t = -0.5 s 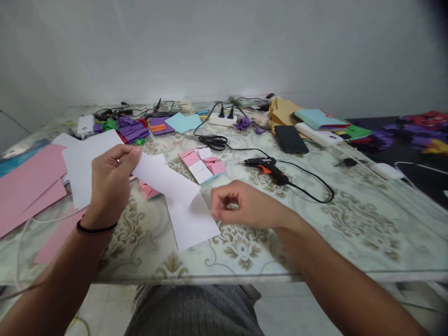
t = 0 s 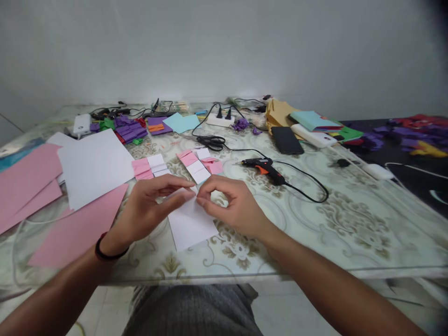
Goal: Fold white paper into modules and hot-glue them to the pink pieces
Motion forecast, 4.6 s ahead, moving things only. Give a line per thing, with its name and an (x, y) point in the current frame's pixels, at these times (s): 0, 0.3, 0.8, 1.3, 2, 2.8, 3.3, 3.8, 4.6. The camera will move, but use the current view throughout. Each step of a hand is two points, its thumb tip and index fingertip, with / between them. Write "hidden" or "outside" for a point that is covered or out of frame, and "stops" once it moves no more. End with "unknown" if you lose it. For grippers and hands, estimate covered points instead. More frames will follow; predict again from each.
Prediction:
white paper strip: (188, 193) (190, 197) (168, 166) (206, 176) (199, 190) (197, 195) (190, 186) (200, 180) (199, 187)
left hand: (191, 194)/(192, 191) (191, 196)/(192, 200) (146, 156)/(146, 156) (199, 212)/(197, 188) (191, 194)/(178, 211) (194, 209)/(193, 205) (192, 202)/(189, 191) (191, 202)/(185, 179) (198, 201)/(194, 214)
right hand: (197, 199)/(199, 203) (200, 203)/(201, 206) (214, 176)/(216, 185) (198, 190)/(203, 201) (195, 207)/(201, 211) (204, 209)/(206, 211) (214, 181)/(218, 183) (202, 194)/(207, 195) (198, 201)/(198, 208)

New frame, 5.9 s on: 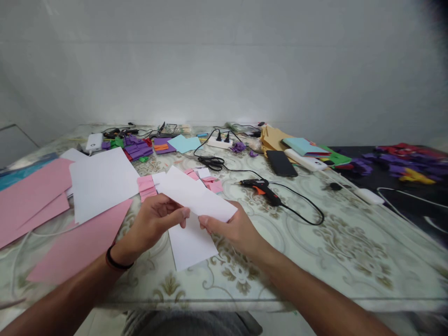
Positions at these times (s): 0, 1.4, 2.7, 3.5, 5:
white paper strip: (197, 197) (195, 202) (187, 201) (182, 206) (198, 200)
left hand: (192, 210)/(188, 218) (188, 198)/(184, 208) (194, 208)/(189, 193) (193, 216)/(189, 180) (172, 185)/(163, 174)
right hand: (198, 217)/(203, 223) (207, 201)/(197, 208) (193, 218)/(189, 213) (195, 218)/(199, 214) (207, 218)/(200, 207)

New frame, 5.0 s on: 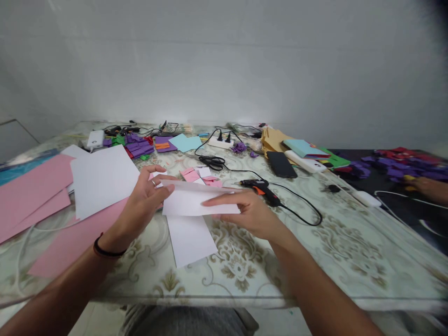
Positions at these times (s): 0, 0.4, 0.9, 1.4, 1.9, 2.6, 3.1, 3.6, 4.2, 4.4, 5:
white paper strip: (199, 199) (201, 185) (196, 188) (197, 186) (204, 202) (195, 238) (202, 217) (202, 216) (201, 211) (200, 207) (189, 206)
left hand: (174, 184)/(165, 172) (186, 203)/(177, 187) (184, 198)/(179, 205) (191, 199)/(170, 171) (194, 213)/(200, 207) (196, 214)/(201, 208) (187, 201)/(182, 200) (193, 209)/(196, 205) (191, 208)/(191, 202) (191, 206)/(191, 192) (184, 194)/(178, 208)
right hand: (209, 216)/(202, 206) (226, 192)/(216, 191) (211, 197)/(208, 207) (212, 196)/(228, 187) (205, 199)/(208, 203) (190, 222)/(198, 231) (207, 210)/(200, 201) (206, 212)/(198, 204) (208, 208)/(206, 199) (209, 206)/(208, 198) (199, 219)/(204, 220)

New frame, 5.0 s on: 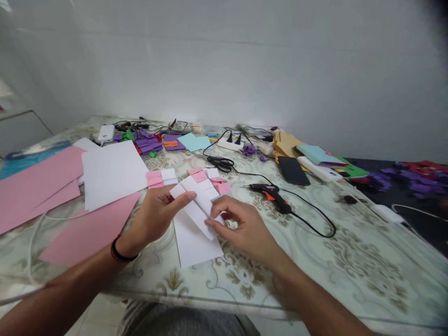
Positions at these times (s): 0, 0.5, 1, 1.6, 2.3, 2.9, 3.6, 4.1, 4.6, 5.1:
white paper strip: (197, 205) (205, 231) (205, 241) (208, 235) (209, 241) (199, 265) (208, 204) (211, 200) stops
left hand: (193, 193)/(186, 207) (210, 218)/(195, 231) (209, 228)/(196, 241) (205, 231)/(211, 238) (207, 237)/(214, 245) (210, 234)/(203, 250) (207, 212)/(202, 210) (206, 212)/(206, 216) (206, 213)/(205, 219) (203, 209)/(202, 213)
right hand: (207, 219)/(213, 221) (211, 215)/(211, 219) (213, 225)/(223, 236) (215, 230)/(215, 234) (216, 235)/(220, 245) (215, 237)/(221, 253) (221, 204)/(222, 212) (212, 214)/(219, 221) (212, 210)/(217, 220) (209, 209)/(213, 220)

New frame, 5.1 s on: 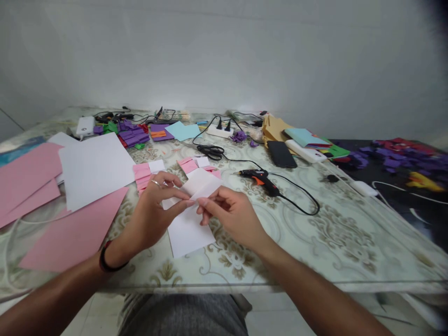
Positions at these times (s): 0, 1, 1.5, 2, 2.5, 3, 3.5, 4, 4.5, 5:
white paper strip: (199, 188) (200, 185) (201, 182) (200, 181) (198, 195) (193, 220) (192, 221) (178, 240) (184, 232) (187, 227)
left hand: (191, 200)/(191, 204) (193, 202)/(192, 204) (195, 206)/(191, 204) (196, 208)/(190, 201) (191, 211)/(203, 214) (188, 210)/(194, 210) (193, 218)/(194, 225) (188, 201)/(188, 228) (198, 219)/(189, 237) (199, 220)/(186, 238)
right hand: (196, 199)/(202, 210) (194, 200)/(199, 213) (196, 197)/(202, 212) (196, 198)/(202, 209) (201, 201)/(211, 216) (202, 215)/(199, 210) (199, 217)/(200, 224) (198, 213)/(208, 228) (195, 214)/(196, 219) (199, 211)/(203, 217)

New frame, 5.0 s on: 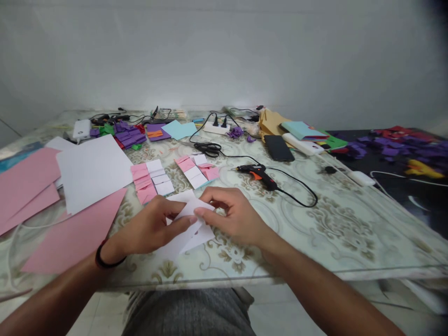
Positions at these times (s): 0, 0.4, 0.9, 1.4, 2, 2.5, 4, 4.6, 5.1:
white paper strip: (184, 225) (192, 201) (196, 209) (185, 190) (189, 186) (183, 200) (188, 194) (188, 188) (200, 200)
left hand: (197, 217)/(184, 235) (186, 207)/(175, 223) (192, 212)/(186, 224) (176, 193)/(183, 193) (147, 169)/(157, 149) (187, 197)/(183, 207) (182, 196)/(179, 198) (183, 196)/(177, 200) (192, 209)/(187, 216)
right hand: (195, 209)/(200, 214) (200, 195)/(206, 199) (195, 211)/(197, 213) (242, 163)/(235, 176) (196, 202)/(196, 206) (189, 213)/(197, 219) (203, 198)/(208, 206) (219, 179)/(223, 184) (199, 205)/(205, 208)

